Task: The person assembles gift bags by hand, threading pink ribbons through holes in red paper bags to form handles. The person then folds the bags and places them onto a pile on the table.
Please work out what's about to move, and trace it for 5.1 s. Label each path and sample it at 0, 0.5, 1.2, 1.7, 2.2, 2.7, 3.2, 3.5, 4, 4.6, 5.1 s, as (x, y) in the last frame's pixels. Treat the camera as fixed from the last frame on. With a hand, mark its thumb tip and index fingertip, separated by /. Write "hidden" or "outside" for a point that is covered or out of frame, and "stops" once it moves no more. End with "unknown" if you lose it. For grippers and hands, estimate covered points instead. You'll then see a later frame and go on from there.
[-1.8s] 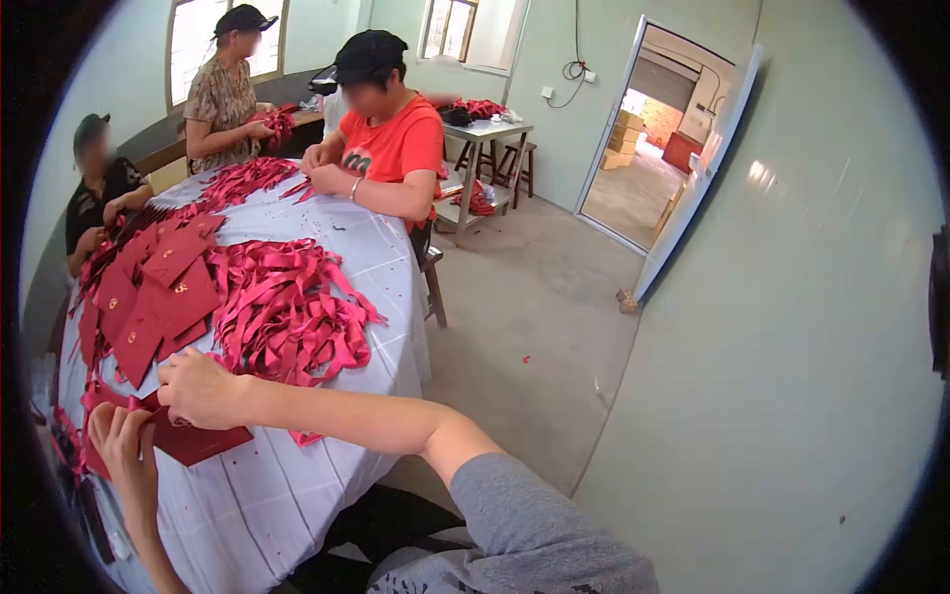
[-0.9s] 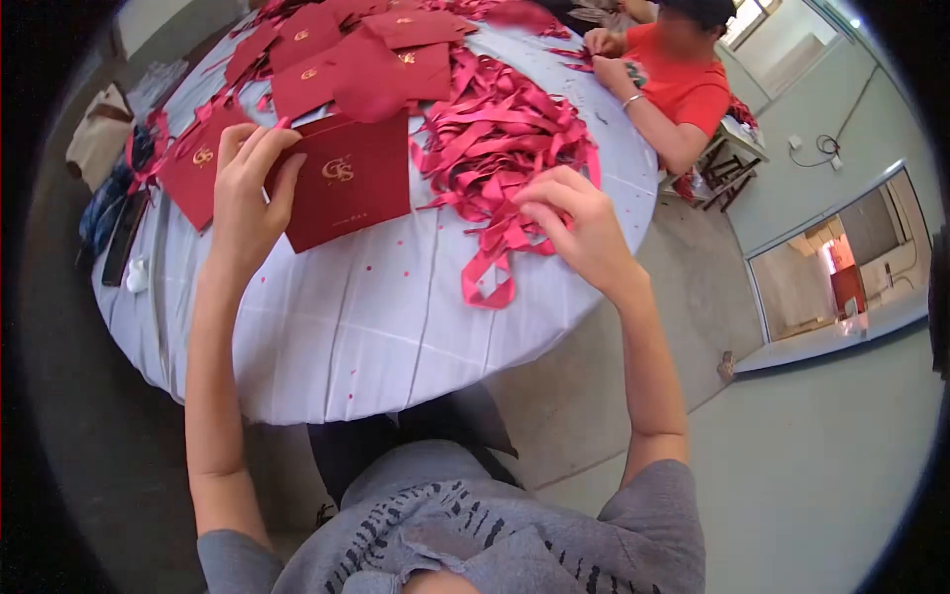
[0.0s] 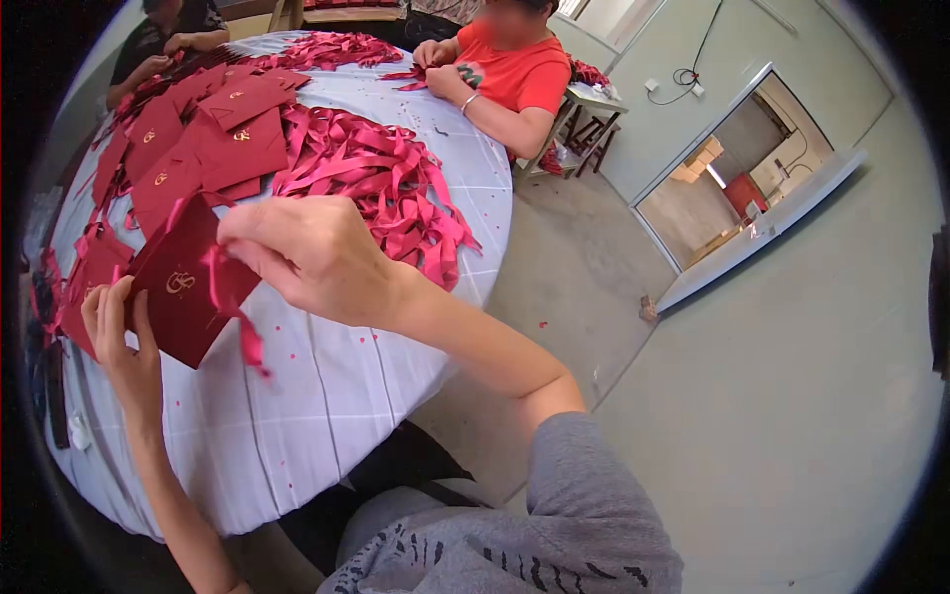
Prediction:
red paper gift bag with gold logo: (184, 285) (147, 288) (151, 280) (204, 328) (204, 338) (203, 338) (202, 338) (200, 357) (181, 327) (207, 317) (227, 337)
pink satin ribbon: (237, 315) (273, 339) (278, 340) (252, 359) (213, 309) (209, 309) (202, 320) (202, 325) (202, 366) (211, 358) (178, 318)
pink satin ribbon: (178, 212) (132, 212) (127, 199) (193, 221) (193, 229) (196, 225) (194, 225) (195, 242) (142, 289) (151, 286) (243, 264)
left hand: (132, 298)/(126, 280) (111, 300)/(102, 289) (114, 302)/(100, 285) (158, 309)/(165, 286) (160, 311)/(170, 285) (172, 318)/(171, 282) (177, 319)/(171, 285) (180, 325)/(174, 292) (170, 328)/(154, 305) (186, 330)/(168, 310) (206, 346)/(185, 338)
right hand: (244, 245)/(233, 236) (294, 288)/(274, 282) (217, 290)/(218, 284) (194, 296)/(197, 289) (192, 299)/(199, 294) (191, 305)/(200, 299) (191, 314)/(198, 309) (188, 311)/(196, 306) (162, 271)/(171, 259) (176, 291)/(193, 289) (148, 264)/(159, 259)

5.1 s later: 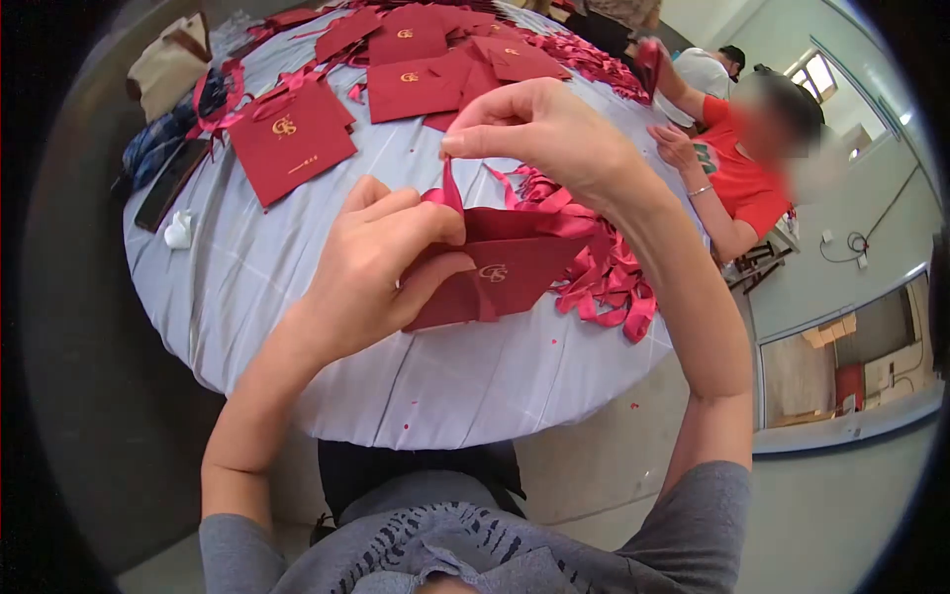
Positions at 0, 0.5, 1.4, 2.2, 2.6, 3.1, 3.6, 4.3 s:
red paper gift bag with gold logo: (497, 275) (499, 276) (409, 203) (430, 209) (434, 209) (456, 205) (465, 209) (462, 231)
pink satin ribbon: (460, 223) (441, 185) (445, 184) (525, 191) (490, 238) (489, 242) (497, 242) (471, 250)
pink satin ribbon: (564, 226) (568, 223) (469, 127) (488, 129) (494, 126) (500, 123) (375, 133) hidden
left hand: (456, 265)/(450, 245) (459, 266)/(450, 244) (375, 168)/(368, 158) (417, 151)/(426, 138) (445, 153)/(463, 134) (448, 166)/(496, 132) (456, 171)/(478, 116) (461, 168)/(469, 149)
right hand: (453, 148)/(456, 152) (412, 53)/(409, 63) (500, 197)/(488, 197) (621, 163)/(596, 157) (497, 185)/(472, 197) (495, 190)/(480, 175) (506, 184)/(494, 175) (514, 179)/(519, 171)

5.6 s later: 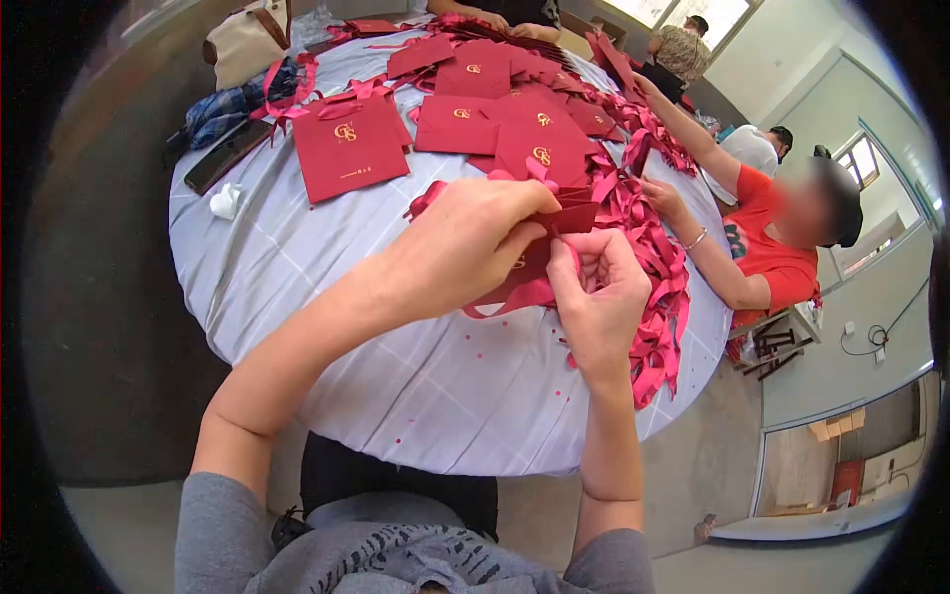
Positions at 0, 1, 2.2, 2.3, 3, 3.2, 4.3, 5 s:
red paper gift bag with gold logo: (522, 260) (511, 287) (515, 287) (511, 288) (523, 281) (525, 287) (513, 292) (519, 295)
pink satin ribbon: (520, 298) (523, 275) (518, 255) (514, 256) (535, 226) (527, 244) (522, 275) (546, 255)
pink satin ribbon: (426, 199) (427, 194) (437, 199) (435, 197) (444, 192) (449, 193) stops
left hand: (534, 230)/(551, 208) (517, 253)/(532, 227) (517, 269)/(524, 247) (517, 269)/(519, 248) (520, 261)/(525, 234) (521, 265)/(526, 238) (513, 247)/(520, 233) (528, 294)/(528, 244)
right hand: (556, 247)/(566, 251) (541, 253)/(566, 226) (529, 247)/(536, 255) (524, 239)/(525, 250) (550, 237)/(559, 229) (538, 241)/(548, 242) (536, 267)/(531, 283) (604, 254)/(595, 256)

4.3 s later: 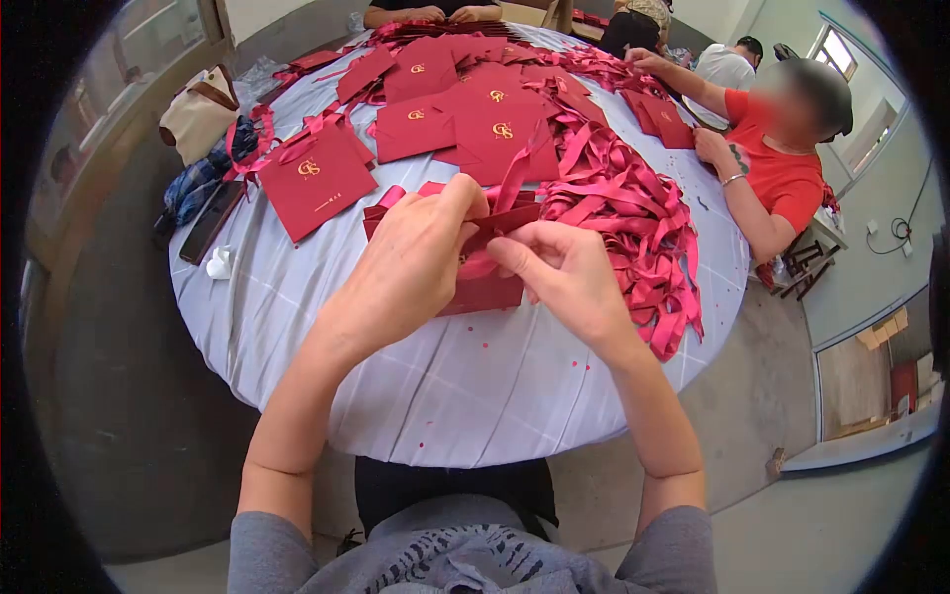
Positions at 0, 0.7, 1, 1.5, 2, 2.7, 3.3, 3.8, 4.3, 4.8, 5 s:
red paper gift bag with gold logo: (478, 275) (483, 276) (492, 281) (499, 275) (501, 280) (501, 278) (502, 281) (497, 281) (501, 282) stops
pink satin ribbon: (487, 255) (500, 229) (498, 221) (504, 183) (521, 182) (512, 187) (537, 164) (536, 172) (527, 191) (540, 183) (545, 183)
left hand: (466, 230)/(468, 215) (493, 273)/(477, 224) (487, 260)/(476, 218) (487, 270)/(482, 241) (498, 260)/(488, 248) (499, 256)/(483, 245) (505, 258)/(486, 244) (511, 258)/(482, 253) stops
right hand: (496, 244)/(502, 260) (563, 211)/(558, 214) (495, 190)/(502, 209) (516, 140)/(508, 158) (536, 122)/(531, 153) (509, 182)/(482, 185) (556, 126)/(538, 130) (576, 113)/(521, 129) (545, 144)/(529, 150) (576, 126)/(564, 142) (581, 124)/(577, 157)

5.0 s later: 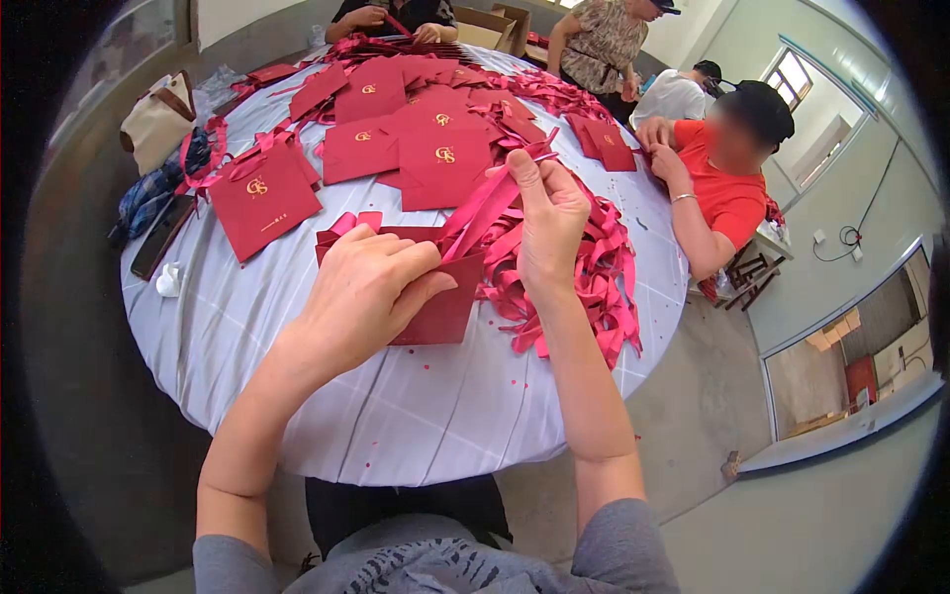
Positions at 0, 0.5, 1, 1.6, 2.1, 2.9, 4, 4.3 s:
red paper gift bag with gold logo: (441, 307) (408, 299) (410, 286) (395, 312) (385, 329) (414, 269) (391, 351) (390, 351)
pink satin ribbon: (481, 208) (452, 205) (419, 231) (395, 264) (380, 277) (448, 155) (343, 263) (346, 265)
pink satin ribbon: (349, 223) (336, 216) (356, 214) (334, 214) (324, 227) (406, 152) (395, 292) (394, 305)
left hand: (443, 283)/(418, 280) (426, 268)/(414, 254) (346, 241)/(326, 267) (325, 175)/(346, 184) (299, 174)/(339, 182) (406, 272)/(406, 208) (374, 288)/(383, 293) (376, 291)/(389, 298)
right hand: (518, 151)/(513, 183) (440, 223)/(417, 217) (465, 183)/(440, 199) (426, 213)/(421, 228) (405, 234)/(404, 250) (479, 185)/(447, 159) (410, 287)/(411, 283) (410, 305)/(410, 301)

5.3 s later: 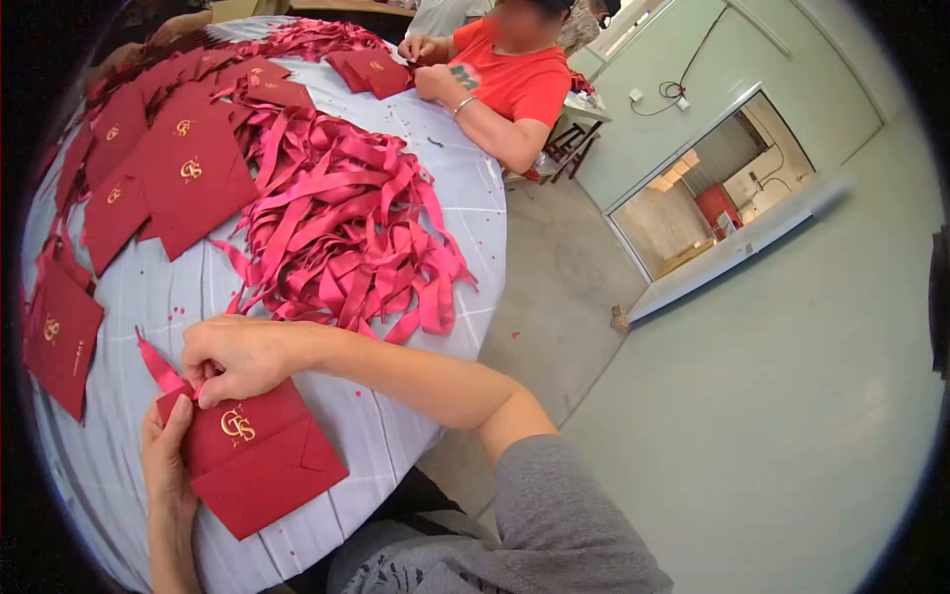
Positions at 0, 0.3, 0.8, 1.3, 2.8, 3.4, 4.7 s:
red paper gift bag with gold logo: (255, 448) (247, 447) (190, 404) (203, 409) (212, 412) (221, 396) (51, 346)
pink satin ribbon: (157, 365) (148, 378) (108, 372) (116, 369) (122, 372) (127, 344) hidden
pink satin ribbon: (193, 391) (199, 394) (146, 358) (169, 365) (176, 362) (168, 334) hidden
left hand: (181, 397)/(191, 383) (183, 396)/(199, 382) (118, 375)/(139, 352) (132, 380)/(149, 353) (136, 382)/(150, 355) (92, 384)/(140, 339) (100, 252)/(97, 238)
right hand: (213, 406)/(210, 386) (206, 406)/(208, 389) (202, 252)/(210, 271) (194, 280)/(196, 315) (201, 246)/(218, 310) (195, 285)/(197, 308) (191, 390)/(192, 395)

